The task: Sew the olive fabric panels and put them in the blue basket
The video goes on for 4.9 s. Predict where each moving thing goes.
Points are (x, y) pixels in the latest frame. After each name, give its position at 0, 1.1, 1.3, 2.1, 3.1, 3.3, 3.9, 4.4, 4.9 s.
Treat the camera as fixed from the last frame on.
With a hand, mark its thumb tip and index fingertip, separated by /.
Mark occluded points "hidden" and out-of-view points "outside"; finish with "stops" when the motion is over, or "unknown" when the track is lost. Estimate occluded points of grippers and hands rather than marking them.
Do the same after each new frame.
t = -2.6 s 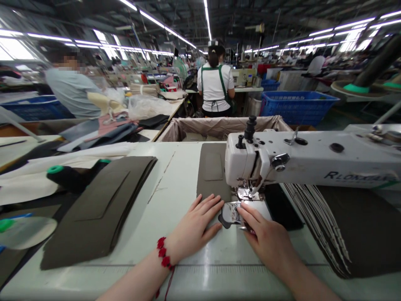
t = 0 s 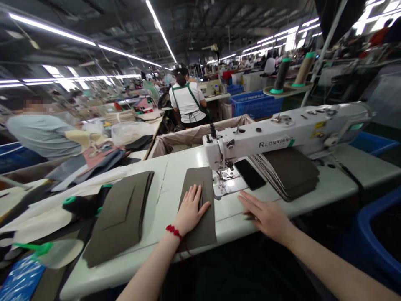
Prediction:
olive fabric panel: (198, 207) (207, 236) (206, 235) outside outside outside outside outside outside
small metal thread snips: (249, 217) (265, 230) (268, 227) (283, 269) (290, 290) (292, 292) (295, 267) (300, 289) (294, 299)
left hand: (209, 203)/(202, 186) (239, 237)/(243, 211) (238, 243)/(241, 212) (235, 286)/(247, 275) outside/(265, 300) outside outside stops
right hand: (255, 216)/(239, 199) (265, 236)/(265, 237) (268, 233)/(268, 234) (288, 277)/(277, 261) (298, 300)/(296, 293) outside/(299, 296) (301, 276)/(309, 291) outside outside

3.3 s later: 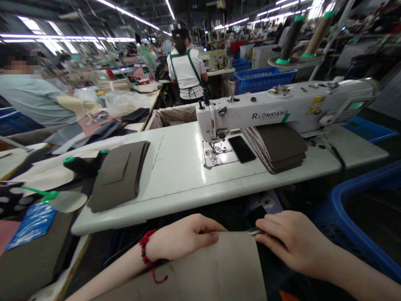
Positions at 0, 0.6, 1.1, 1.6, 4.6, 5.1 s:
olive fabric panel: hidden hidden hidden hidden (396, 237) outside
small metal thread snips: (256, 232) (262, 215) (261, 229) (255, 234) hidden hidden
right hand: (260, 238)/(261, 236) (264, 220)/(269, 232) (263, 237)/(270, 237) (261, 241)/(273, 240) (366, 250)/(368, 248) outside

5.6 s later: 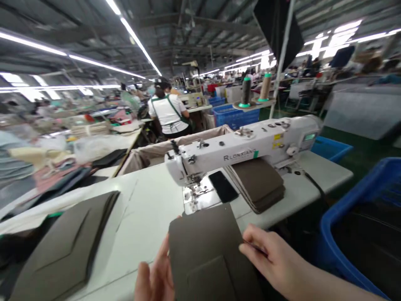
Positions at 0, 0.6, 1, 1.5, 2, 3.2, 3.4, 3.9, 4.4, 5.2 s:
olive fabric panel: (210, 263) (173, 253) (179, 238) (179, 233) (179, 234) (180, 227) (177, 220) (176, 205) (172, 194) (169, 183)
small metal thread snips: (254, 247) (193, 213) (196, 212) stops
left hand: (151, 252)/(172, 226) (180, 246)/(181, 217) (188, 234)/(188, 206) (189, 232)/(188, 204) (188, 231)/(188, 203) (184, 223)/(189, 207) (184, 222)/(188, 204) (184, 223)/(187, 205) (184, 222)/(188, 206) (185, 217)/(185, 200)
right hand: (244, 248)/(251, 256) (199, 214)/(188, 204) (203, 211)/(192, 202) stops

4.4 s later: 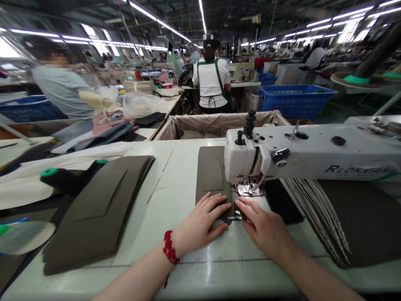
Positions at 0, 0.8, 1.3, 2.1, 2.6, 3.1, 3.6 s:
olive fabric panel: (215, 183) (213, 168) (212, 168) (209, 177) (189, 271) (210, 281) (207, 285)
small metal thread snips: (240, 216) (241, 216) (240, 216) (240, 216) (262, 265) outside outside
left hand: (225, 226)/(233, 206) (227, 219)/(231, 197) (227, 220)/(231, 197) (225, 214)/(222, 193) (209, 241)/(214, 216) (243, 289)/(261, 266) (284, 293)/(286, 288)
right hand: (249, 218)/(237, 201) (248, 219)/(236, 203) (249, 219)/(237, 204) (249, 222)/(237, 205) (269, 274)/(256, 248) outside outside

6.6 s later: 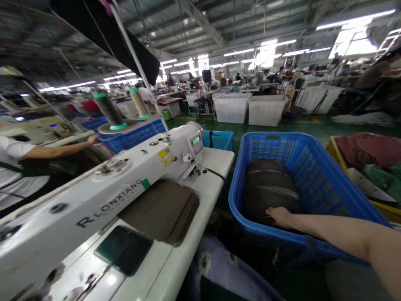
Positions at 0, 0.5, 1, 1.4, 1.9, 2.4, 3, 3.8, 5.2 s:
olive fabric panel: (268, 196) (267, 184) outside outside outside outside outside outside outside
small metal thread snips: hidden (277, 170) outside outside outside outside outside outside outside
right hand: (267, 216)/(266, 211) (268, 171)/(270, 170) outside outside outside outside stops

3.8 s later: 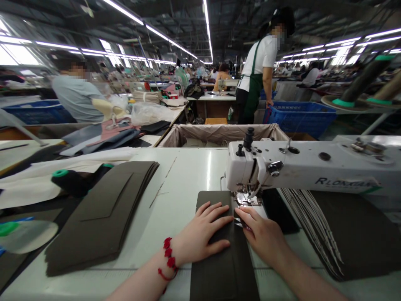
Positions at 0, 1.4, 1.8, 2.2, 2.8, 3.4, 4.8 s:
olive fabric panel: (219, 249) (217, 199) (215, 187) (214, 176) (214, 175) (213, 175) (203, 258)
small metal thread snips: (239, 222) (240, 222) (241, 223) (242, 223) (242, 223) (242, 223) (297, 289)
left hand: (229, 245)/(236, 218) (226, 238)/(232, 216) (225, 234)/(230, 212) (226, 226)/(229, 203) unknown
right hand: (249, 227)/(236, 210) (249, 226)/(236, 210) (250, 226)/(236, 210) (250, 226)/(237, 211) (249, 226)/(237, 211) (249, 225)/(237, 211) (303, 291)/(284, 268)

